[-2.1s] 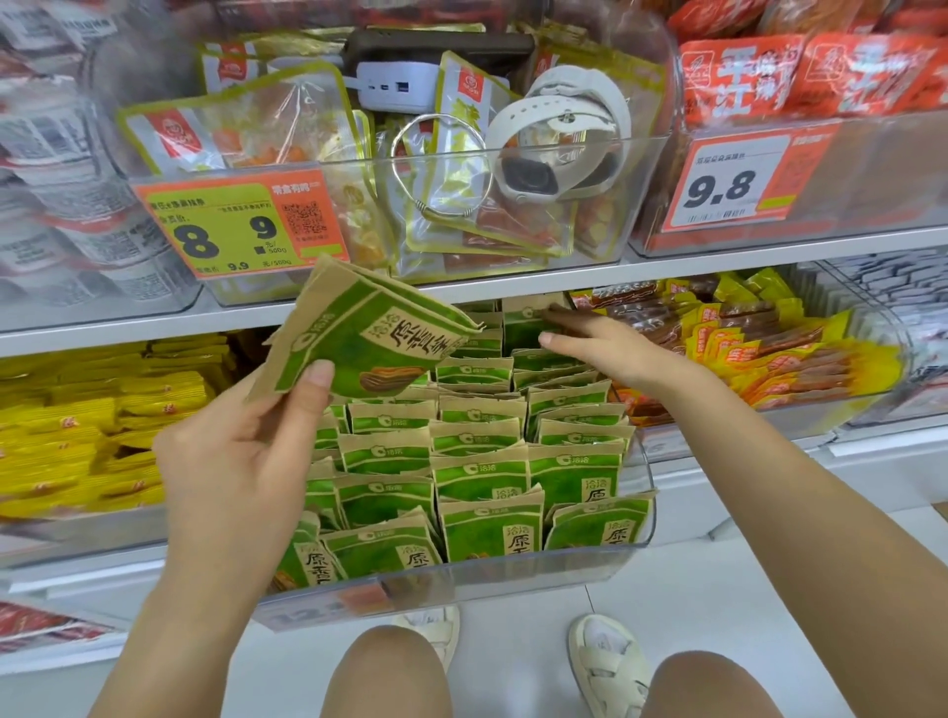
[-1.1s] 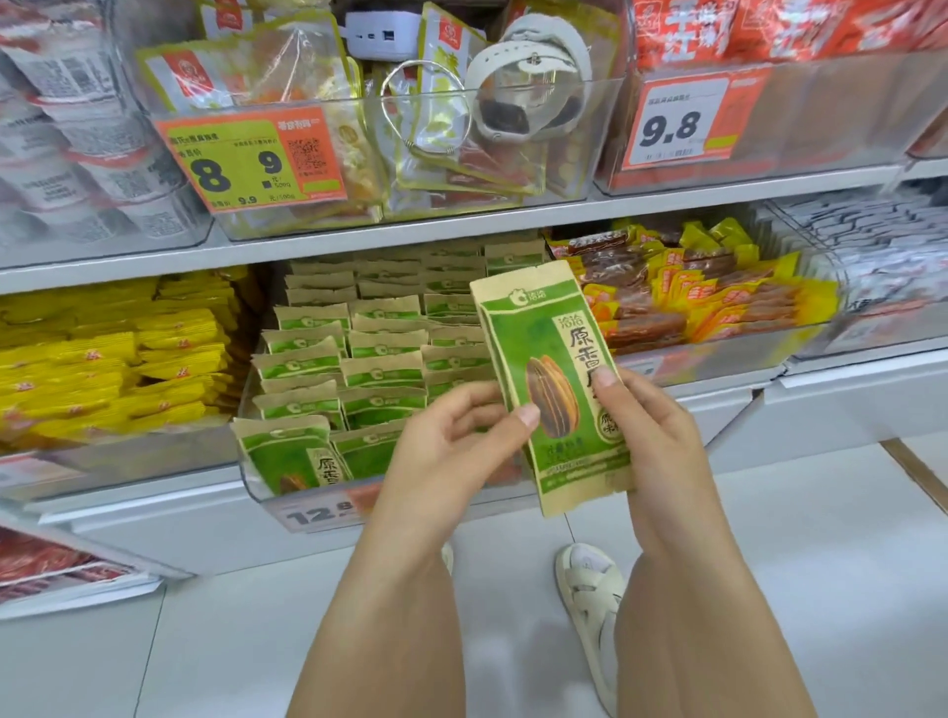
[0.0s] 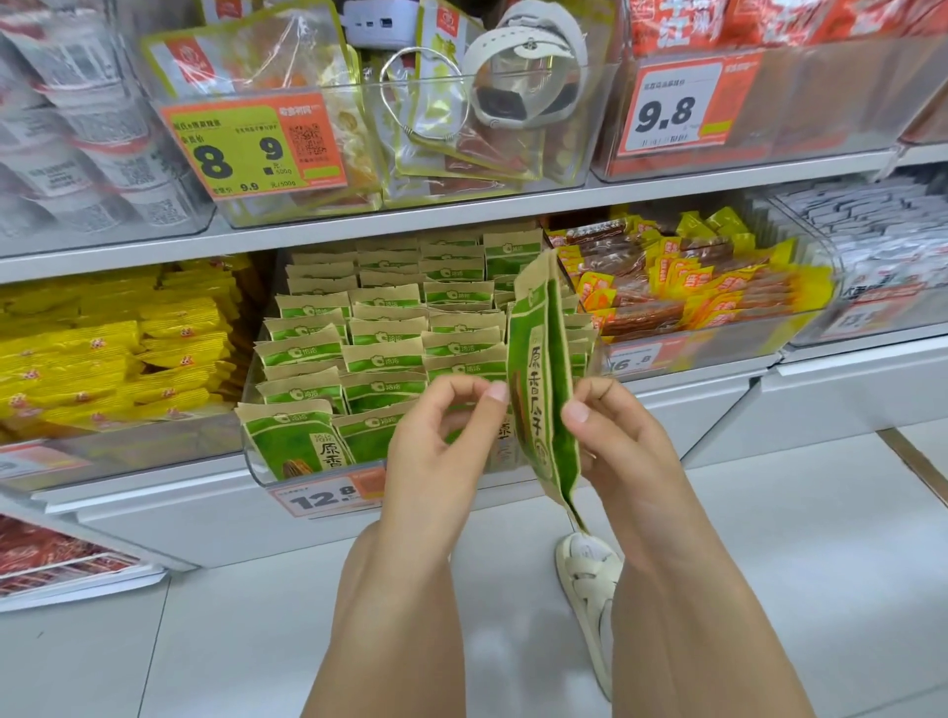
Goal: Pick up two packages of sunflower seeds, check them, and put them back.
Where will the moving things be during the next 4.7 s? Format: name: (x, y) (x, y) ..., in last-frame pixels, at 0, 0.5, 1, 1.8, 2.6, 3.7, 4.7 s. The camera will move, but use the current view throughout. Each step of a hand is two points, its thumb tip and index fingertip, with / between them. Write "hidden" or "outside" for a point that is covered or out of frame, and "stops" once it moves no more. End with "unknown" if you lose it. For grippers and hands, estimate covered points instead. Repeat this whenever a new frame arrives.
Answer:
green sunflower seed packet: (542, 385) (551, 352) (560, 362) (595, 355) (638, 425) (610, 507) (586, 552)
left hand: (511, 380)/(509, 398) (528, 299)/(531, 321) (530, 317)/(536, 338) (591, 364)/(579, 369) (637, 514)/(606, 511) (621, 510)/(563, 439) (596, 485)/(572, 460)
right hand: (561, 420)/(558, 413) (569, 374)/(571, 383) (583, 385)/(571, 400) (602, 385)/(611, 394) (647, 446)/(644, 467) (676, 422)/(667, 448) (613, 508)/(608, 519)

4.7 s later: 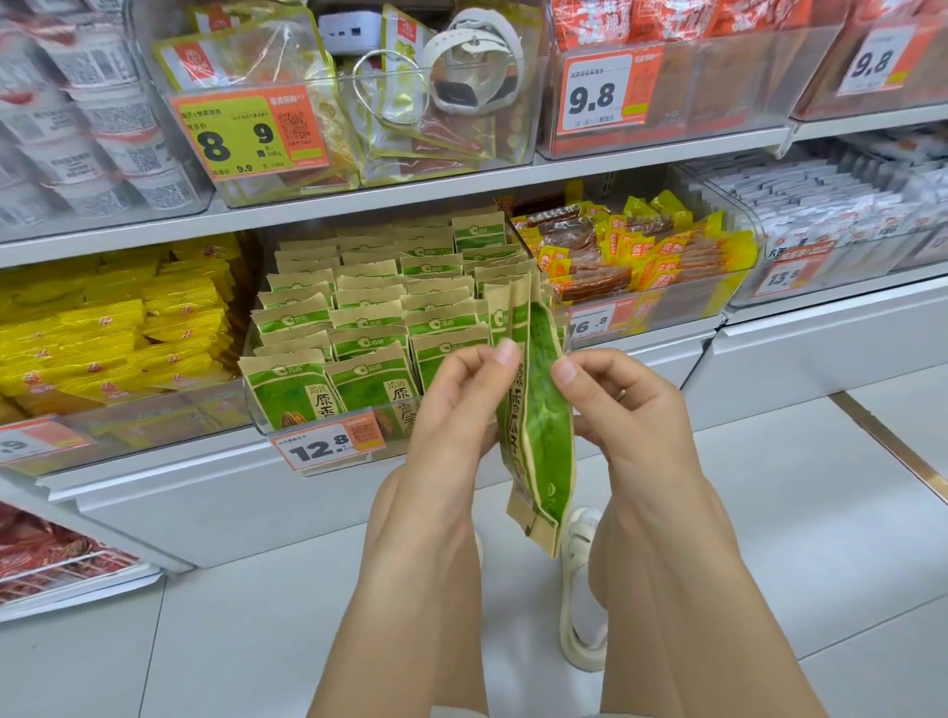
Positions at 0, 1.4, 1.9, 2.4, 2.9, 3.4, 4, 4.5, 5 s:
green sunflower seed packet: (536, 412) (584, 149) (596, 165) (588, 89) (480, 174) stops
left hand: (537, 350)/(527, 359) (606, 261)/(584, 247) (573, 279)/(593, 277) (504, 250)/(474, 235) (515, 264)/(482, 263) (475, 231)/(464, 225) (490, 241)/(471, 228) (465, 246)/(467, 240) (464, 241)/(459, 237)
right hand: (552, 370)/(547, 373) (601, 290)/(616, 278) (638, 237)/(602, 254) (621, 160)/(633, 136) (518, 236)/(516, 212) (511, 229)/(509, 229) (512, 256)/(509, 250) (508, 263)/(502, 260) (508, 266)/(503, 268)

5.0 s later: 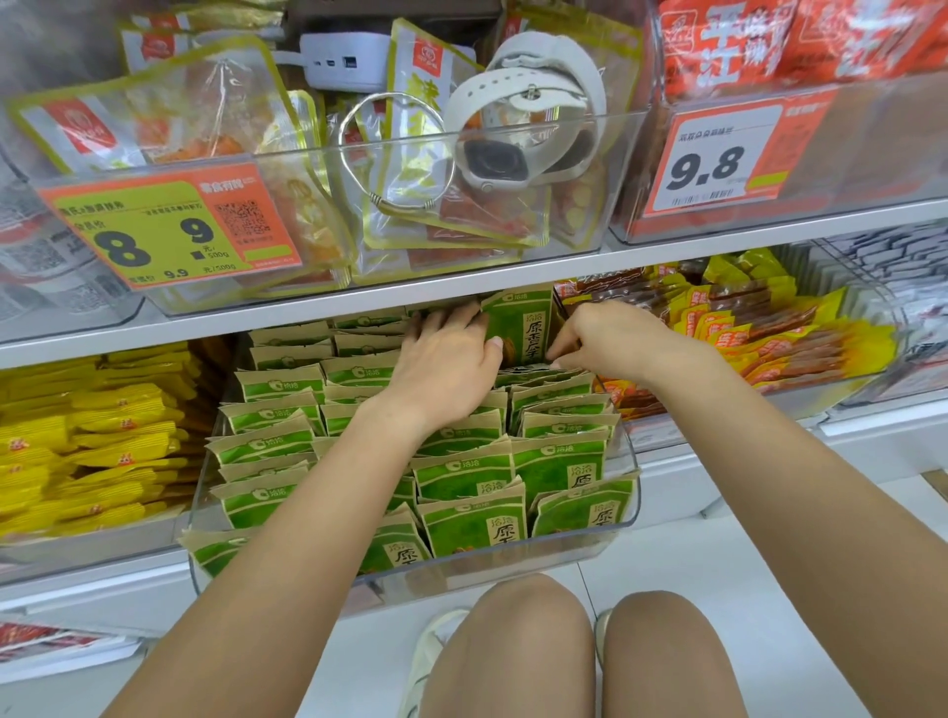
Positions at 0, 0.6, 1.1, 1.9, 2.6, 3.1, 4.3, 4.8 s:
green sunflower seed packet: (530, 372) (530, 372) (548, 352) (562, 312) (619, 332) (578, 472) (546, 641) (555, 618)
left hand: (495, 334)/(488, 318) (507, 311)/(508, 324) (506, 358)/(517, 331) (538, 375)/(514, 408) (540, 368)/(530, 291) (527, 463)/(538, 433) (542, 545)/(536, 531) (556, 539)/(543, 529)
right hand: (552, 359)/(544, 356) (594, 334)/(585, 331) (565, 342)/(553, 329) (600, 311)/(591, 284) (669, 274)/(659, 245) (637, 419)/(591, 411) (551, 469)/(546, 499) (575, 465)/(563, 498)

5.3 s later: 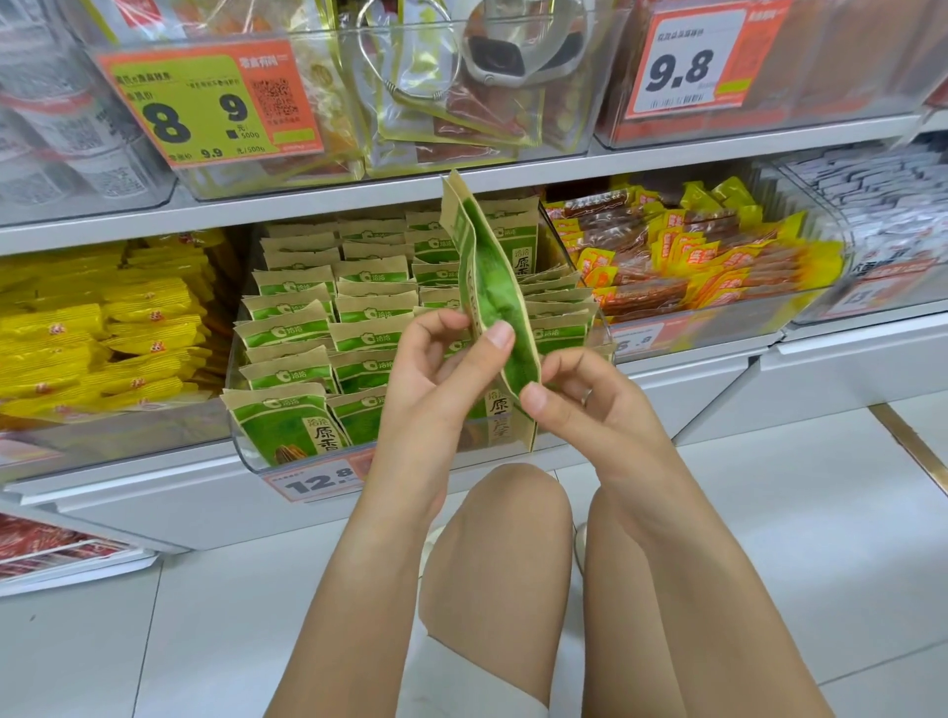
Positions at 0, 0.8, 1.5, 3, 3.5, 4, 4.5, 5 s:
green sunflower seed packet: (493, 303) (498, 307) (541, 378) (525, 398) (548, 369) (479, 292) (498, 299) (515, 298)
left hand: (508, 339)/(478, 325) (511, 327)/(505, 312) (502, 351)/(486, 316) (524, 332)/(513, 342) (570, 378)/(528, 333) (517, 335)/(476, 330) (507, 339)/(494, 332) (498, 327)/(515, 329)
right hand: (522, 403)/(532, 386) (526, 387)/(546, 376) (587, 323)/(561, 337) (525, 354)/(529, 354) (566, 326)/(571, 342) (522, 377)/(532, 378) (528, 369)/(533, 379) (526, 375)/(566, 292)

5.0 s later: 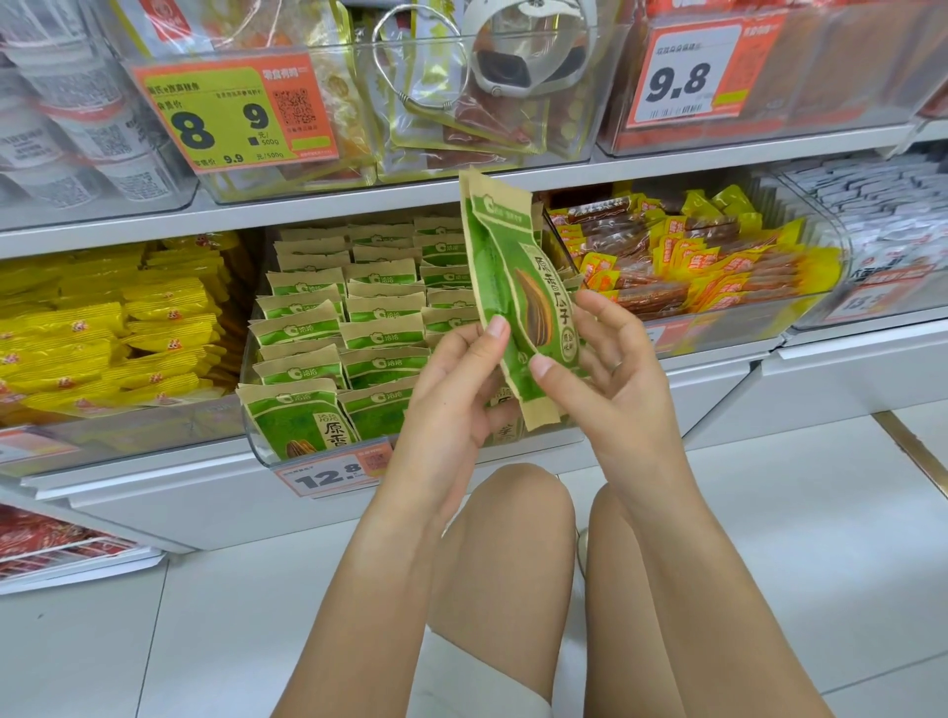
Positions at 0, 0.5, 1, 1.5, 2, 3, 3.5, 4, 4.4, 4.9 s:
green sunflower seed packet: (520, 296) (520, 272) (546, 186) (525, 251) (527, 253) (521, 265) stops
green sunflower seed packet: hidden hidden hidden hidden hidden (540, 285) (533, 269) (542, 260) (545, 225) (524, 203)
left hand: (504, 323)/(520, 328) (493, 304)/(501, 264) (517, 195)/(509, 188) (503, 242)/(496, 251) (492, 258)/(487, 260) (515, 278)/(512, 263) (508, 242)/(506, 256) (523, 233)/(515, 242) (519, 180)/(514, 197) (478, 150)/(477, 176)
right hand: (530, 369)/(569, 292) (559, 292)/(560, 249) (574, 205)/(581, 166) (546, 251)/(543, 233) (563, 220)/(549, 213) (528, 250)/(538, 248) (566, 266)/(560, 281) (558, 266)/(566, 280) (545, 263)/(546, 237) (558, 258)/(553, 231)

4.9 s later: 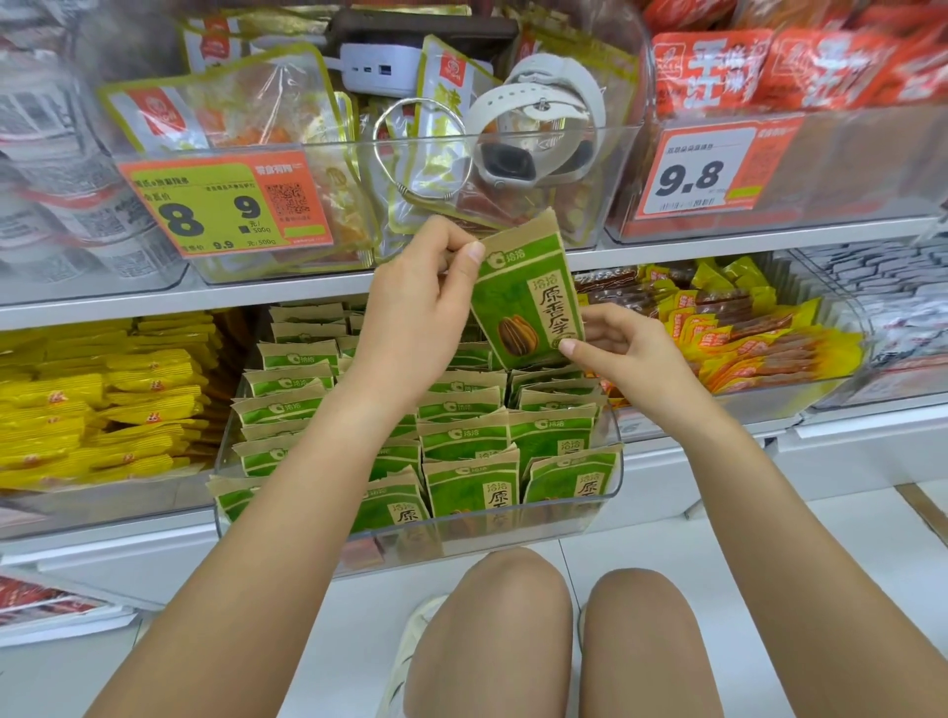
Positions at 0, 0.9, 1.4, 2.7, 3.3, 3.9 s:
green sunflower seed packet: (526, 292) (560, 421) (553, 461) (568, 511) (494, 433) (503, 452)
left hand: (477, 243)/(476, 268) (474, 376)/(500, 375) (498, 451)/(506, 417) (570, 502)/(566, 480) (485, 439)/(485, 433) (474, 435)/(498, 427)
right hand: (561, 344)/(557, 315) (625, 427)/(595, 420) (608, 475)/(573, 453) (593, 433)/(588, 479) (545, 562)/(561, 545) (549, 532)/(544, 550)

